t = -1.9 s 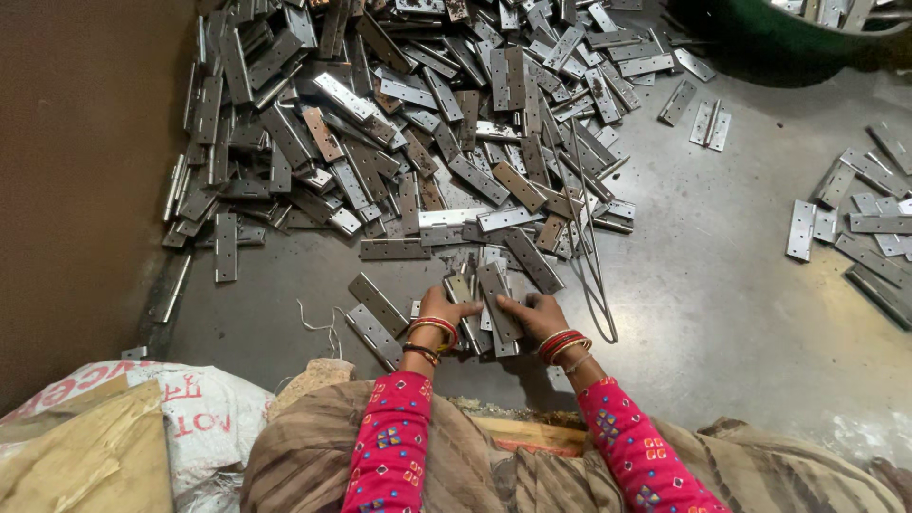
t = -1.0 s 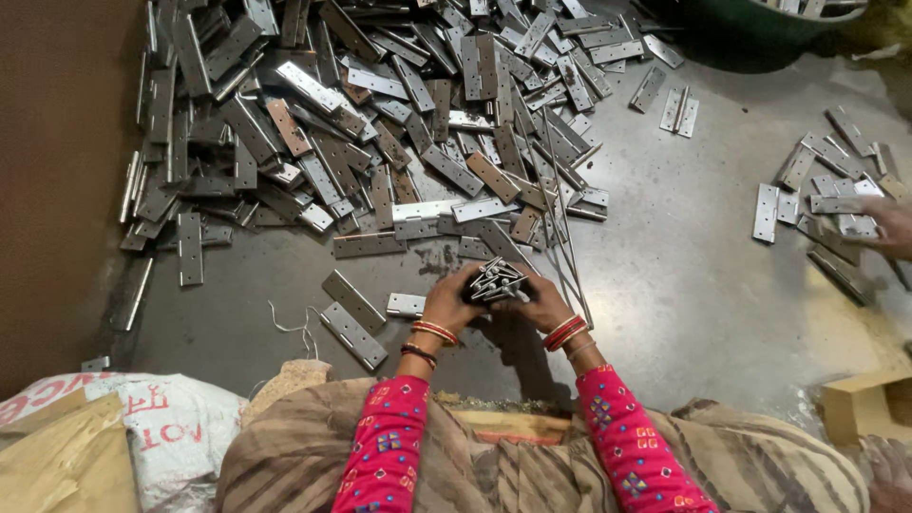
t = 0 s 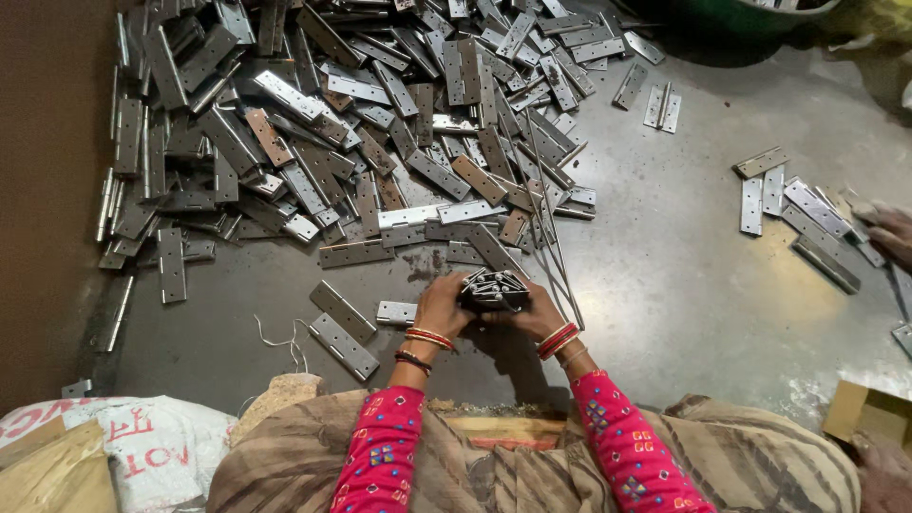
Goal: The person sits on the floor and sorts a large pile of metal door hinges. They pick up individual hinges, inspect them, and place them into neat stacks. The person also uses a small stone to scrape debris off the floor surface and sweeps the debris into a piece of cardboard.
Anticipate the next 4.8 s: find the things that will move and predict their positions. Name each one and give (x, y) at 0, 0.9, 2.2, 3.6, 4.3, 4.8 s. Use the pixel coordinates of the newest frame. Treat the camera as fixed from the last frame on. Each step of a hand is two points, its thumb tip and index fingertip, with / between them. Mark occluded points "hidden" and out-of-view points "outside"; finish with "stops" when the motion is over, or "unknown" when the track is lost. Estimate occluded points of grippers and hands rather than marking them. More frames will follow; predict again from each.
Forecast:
bunch of steel hinges: (493, 291) (516, 283) (517, 297) (694, 261) (822, 281) (822, 281)
long bent wire hook tool: (549, 222) (549, 222) (549, 222) (549, 222) (549, 222) (548, 117)
single steel hinge: (399, 312) (399, 312) (399, 312) (399, 312) (429, 307) (423, 262)
left hand: (472, 310)/(476, 276) (486, 299)/(497, 262) (500, 315)/(497, 282) (508, 282)/(491, 262) (441, 318)/(439, 287) (432, 272)/(417, 265)
right hand: (484, 319)/(488, 280) (505, 306)/(514, 266) (502, 322)/(509, 285) (721, 251)/(711, 254) (556, 284)/(573, 283) (553, 188)/(564, 156)

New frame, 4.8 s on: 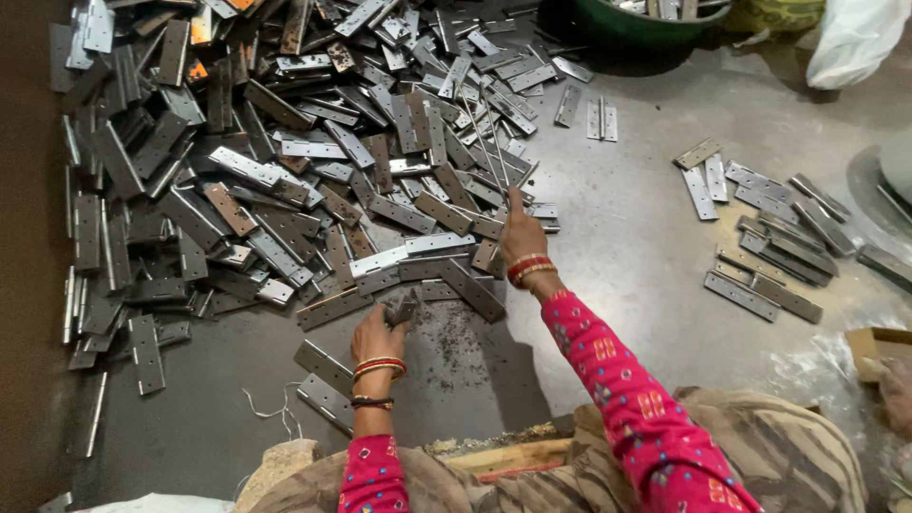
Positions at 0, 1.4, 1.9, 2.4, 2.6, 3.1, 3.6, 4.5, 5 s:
long bent wire hook tool: (492, 154) (519, 303) (447, 228) (475, 312) (447, 279) (231, 301) stops
single steel hinge: (399, 309) (363, 301) (371, 302) (374, 301) (378, 315) (448, 370) (447, 363) (423, 354) (406, 347)
bunch of steel hinges: hidden hidden hidden hidden hidden (430, 289) (423, 287) (408, 308) (426, 330)
left hand: (408, 324)/(391, 319) (333, 292)/(351, 304) (342, 288)/(343, 289) (350, 301)/(345, 296) (357, 311)/(351, 311) (442, 363)/(426, 377) (446, 355)/(422, 366) (423, 340)/(395, 361) (418, 344)/(396, 352)
right hand: (510, 220)/(514, 188) (560, 385)/(556, 342) (478, 280)/(467, 244) (542, 425)/(535, 379) (507, 392)/(500, 348) (397, 266)/(421, 233) (433, 292)/(450, 250) (417, 331)/(430, 280) (436, 349)/(446, 299)

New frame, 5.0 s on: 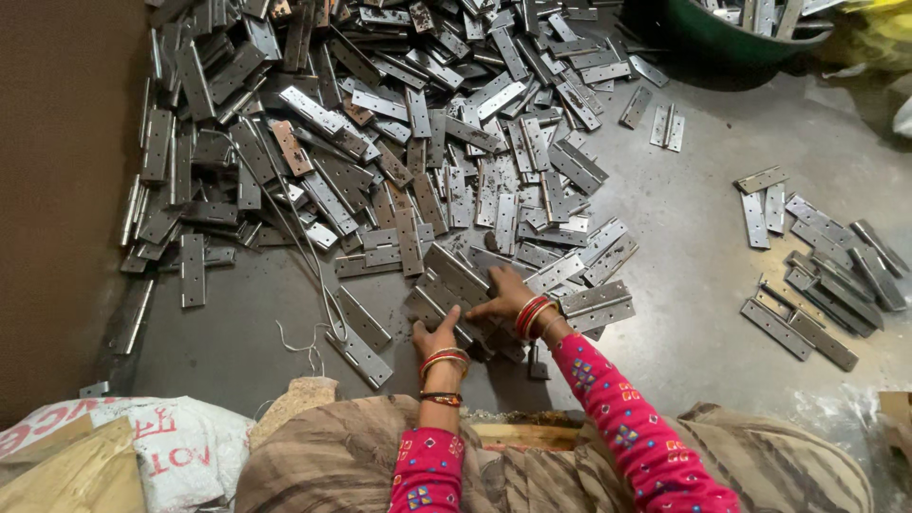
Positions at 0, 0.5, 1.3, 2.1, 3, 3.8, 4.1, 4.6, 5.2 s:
bunch of steel hinges: (465, 296) (474, 302) (480, 295) (491, 294) (518, 299) (525, 304) (545, 297) (536, 300) (534, 308)
left hand: (455, 308)/(432, 312) (470, 313)/(448, 306) (482, 309)/(462, 292) (479, 319)/(467, 282) (507, 326)/(496, 289) (519, 329)/(510, 290) (539, 328)/(525, 275) (516, 323)/(516, 282) (523, 327)/(518, 285)
right hand: (471, 316)/(489, 272) (481, 322)/(494, 290) (493, 311)/(506, 272) (491, 317)/(495, 285) (511, 329)/(517, 289) (516, 331)/(533, 289) (535, 331)/(555, 274) (522, 326)/(539, 285) (520, 336)/(537, 286)

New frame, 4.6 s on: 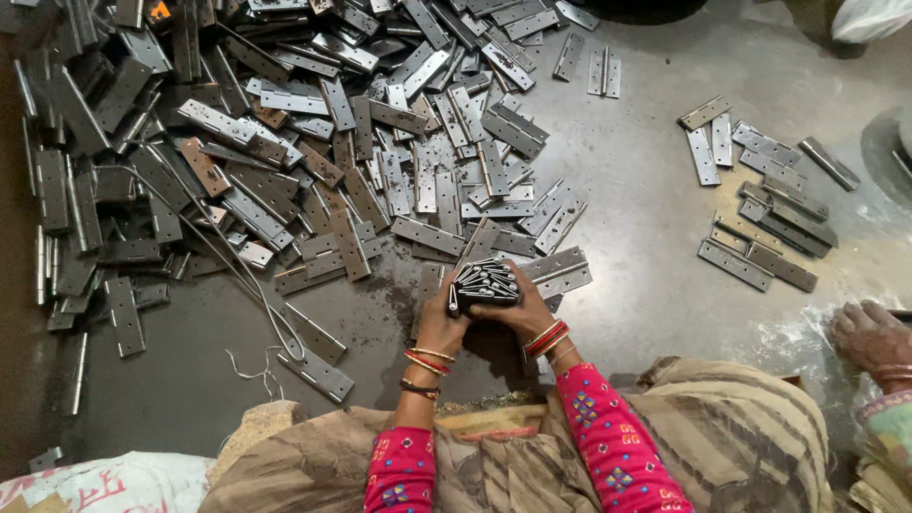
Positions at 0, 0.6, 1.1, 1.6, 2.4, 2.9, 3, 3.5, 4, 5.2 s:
bunch of steel hinges: (484, 286) (481, 295) (499, 286) (619, 237) (789, 230) stops
bunch of steel hinges: hidden hidden hidden hidden (560, 255) (547, 257) (546, 262) (534, 268) (562, 233) (475, 235)
left hand: (470, 311)/(463, 269) (478, 314)/(466, 272) (498, 314)/(469, 290) (618, 272)/(590, 214) (449, 325)/(440, 296) (451, 313)/(433, 284) (453, 312)/(429, 284) (425, 283)/(430, 272) (438, 245)/(441, 231) (476, 263)/(439, 252)
right hand: (476, 314)/(490, 267) (474, 325)/(484, 270) (500, 286)/(492, 275) (618, 241)/(591, 235) (766, 192)/(773, 216) (546, 270)/(566, 241) (552, 287)/(569, 249) (550, 286)/(549, 262) (572, 245)/(564, 193) (498, 249)/(512, 219)

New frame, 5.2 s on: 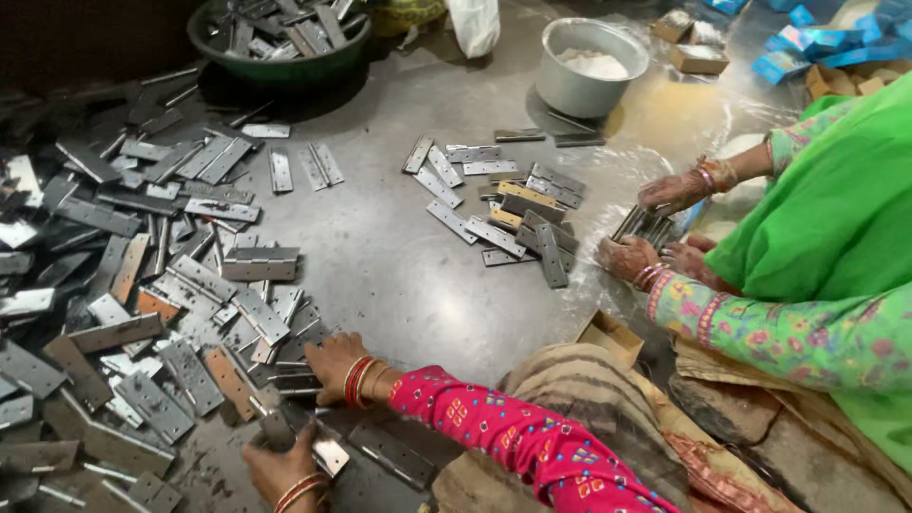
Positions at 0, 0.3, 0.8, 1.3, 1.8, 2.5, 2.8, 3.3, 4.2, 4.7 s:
bunch of steel hinges: (292, 402) (304, 411) (246, 405) (266, 425) (273, 432) (262, 452) (247, 448) (244, 461) (389, 326) (544, 194)
left hand: (314, 425)/(267, 442) (317, 423)/(297, 421) (266, 416)/(247, 404) (287, 418)/(267, 412) (300, 427)/(278, 413) (290, 447)/(247, 414) (276, 448)/(241, 419) (291, 461)/(249, 434) (437, 408)/(398, 360) (385, 450)/(400, 428)
right hand: (323, 401)/(321, 361) (319, 411)/(331, 382) (287, 432)/(266, 376) (287, 440)/(288, 404) (296, 453)/(274, 400) (295, 463)/(266, 400) (282, 454)/(262, 402) (285, 470)/(260, 418) (396, 308)/(372, 315) (527, 183)/(529, 188)

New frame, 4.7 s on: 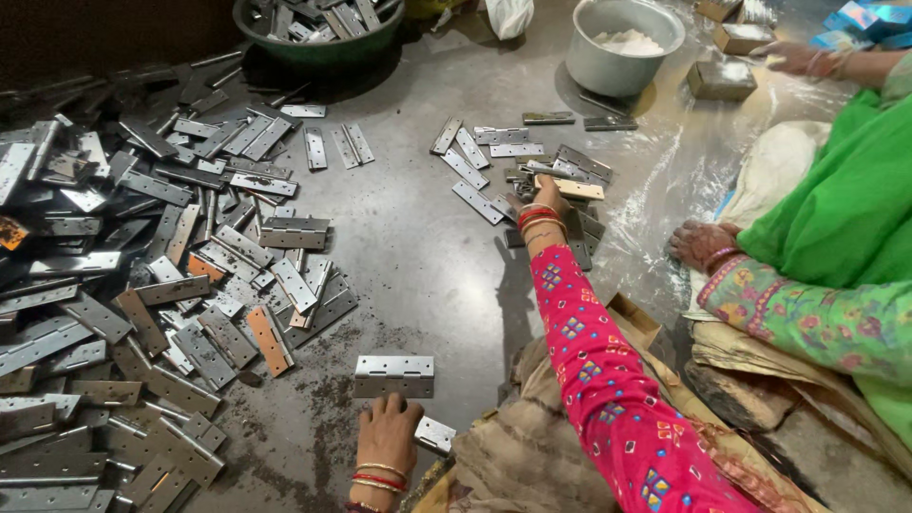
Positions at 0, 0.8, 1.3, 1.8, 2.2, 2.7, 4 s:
bunch of steel hinges: (559, 185) (525, 241) stops
small bunch of steel hinges: (395, 376) (337, 420) (325, 443) (321, 443) (327, 447) outside (257, 477)
small bunch of tarnished hinges: hidden (145, 509) (148, 503) (176, 497) (187, 497) (235, 437) (287, 440)
left hand: (402, 436)/(416, 415) (378, 433)/(378, 413) (177, 484)/(144, 485) outside outside (287, 450)/(254, 415) (328, 447)/(307, 419)
right hand: (541, 175)/(544, 180) (383, 406)/(381, 365) (380, 422)/(381, 369) (384, 415)/(375, 367) (375, 402)/(374, 377) (293, 414)/(295, 396) (337, 441)/(322, 419)

